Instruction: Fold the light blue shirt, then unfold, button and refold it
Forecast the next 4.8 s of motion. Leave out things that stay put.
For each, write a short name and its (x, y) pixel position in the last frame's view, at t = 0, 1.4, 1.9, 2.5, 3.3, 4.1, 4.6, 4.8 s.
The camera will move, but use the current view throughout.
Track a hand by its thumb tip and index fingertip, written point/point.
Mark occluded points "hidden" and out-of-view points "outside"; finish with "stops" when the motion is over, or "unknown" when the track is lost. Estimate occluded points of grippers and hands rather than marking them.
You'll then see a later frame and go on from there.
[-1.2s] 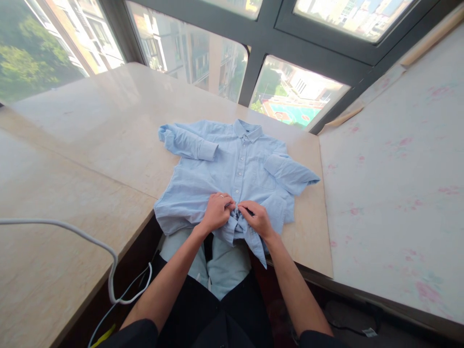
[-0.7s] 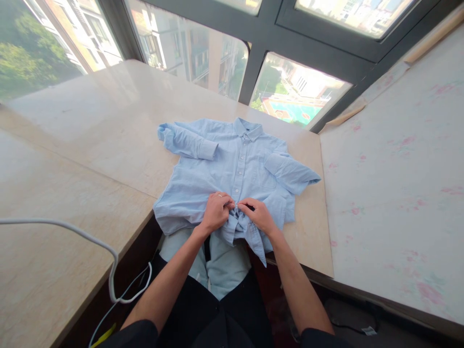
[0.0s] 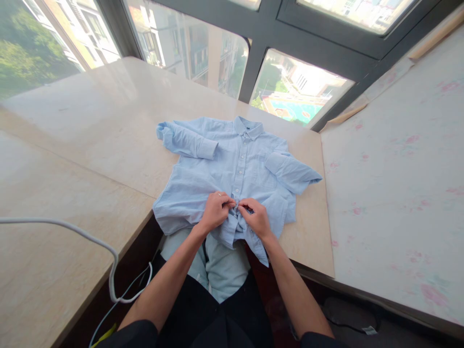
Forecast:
left hand: (233, 204)/(235, 207) (234, 208)/(232, 202) (231, 204)/(231, 201) (231, 202)/(229, 198) (232, 202)/(231, 199) (238, 196)/(239, 196) stops
right hand: (240, 206)/(238, 207) (240, 207)/(234, 205) (235, 208)/(233, 204) (235, 207)/(234, 206) (250, 202)/(248, 202) (252, 207)/(251, 202) (237, 203)/(239, 192) (241, 195)/(237, 193)

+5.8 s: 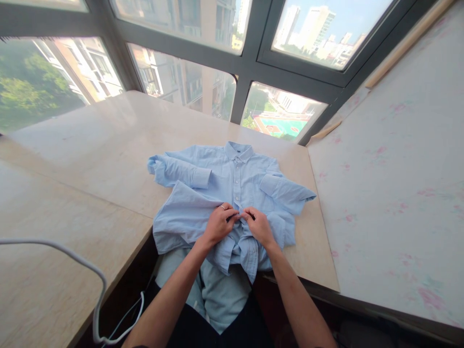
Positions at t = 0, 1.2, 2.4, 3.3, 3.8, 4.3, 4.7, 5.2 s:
left hand: (238, 215)/(241, 215) (233, 214)/(238, 217) (229, 210)/(231, 212) (236, 207)/(234, 206) (241, 208)/(242, 192) (232, 207)/(239, 194) (236, 210)/(240, 199) (237, 211)/(238, 206)
right hand: (242, 213)/(241, 217) (240, 218)/(236, 215) (240, 217)/(242, 223) (250, 219)/(255, 223) (253, 217)/(259, 225) (236, 206)/(241, 204) (242, 208)/(239, 212) (244, 210)/(242, 211)

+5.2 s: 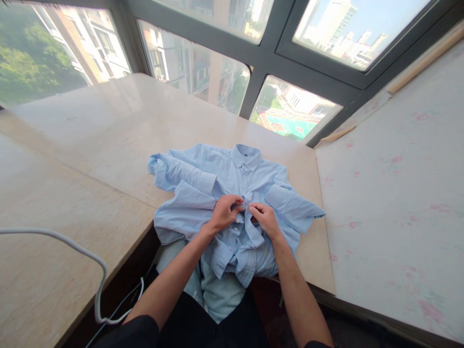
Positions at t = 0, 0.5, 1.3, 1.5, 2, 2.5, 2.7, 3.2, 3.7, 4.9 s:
left hand: (241, 208)/(243, 203) (240, 209)/(242, 205) (240, 208)/(240, 208) (240, 208)/(239, 208) (237, 208)/(237, 211) (235, 208)/(236, 211) (235, 208)/(237, 211) (235, 208)/(237, 211) (237, 208)/(236, 210) (239, 205)/(234, 207)

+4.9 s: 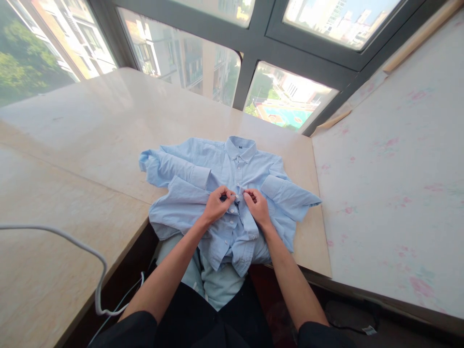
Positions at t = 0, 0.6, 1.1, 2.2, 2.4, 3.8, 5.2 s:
right hand: (244, 195)/(243, 194) (241, 193)/(243, 190) (242, 187)/(240, 190) (243, 195)/(243, 203) (239, 196)/(239, 193) (238, 195)/(232, 191) (237, 194)/(235, 196)

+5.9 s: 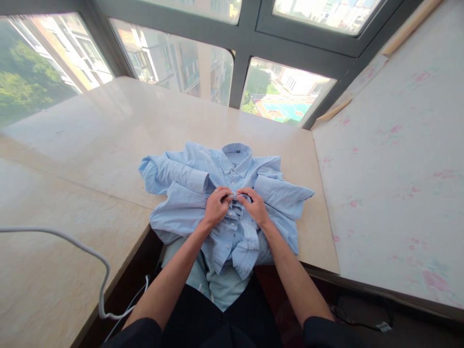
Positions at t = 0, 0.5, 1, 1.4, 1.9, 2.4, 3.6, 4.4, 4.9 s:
right hand: (237, 197)/(235, 194) (235, 200)/(231, 195) (236, 200)/(232, 197) (236, 200)/(233, 198) (236, 200)/(234, 200) (245, 193)/(245, 193) (238, 204)/(236, 196) stops

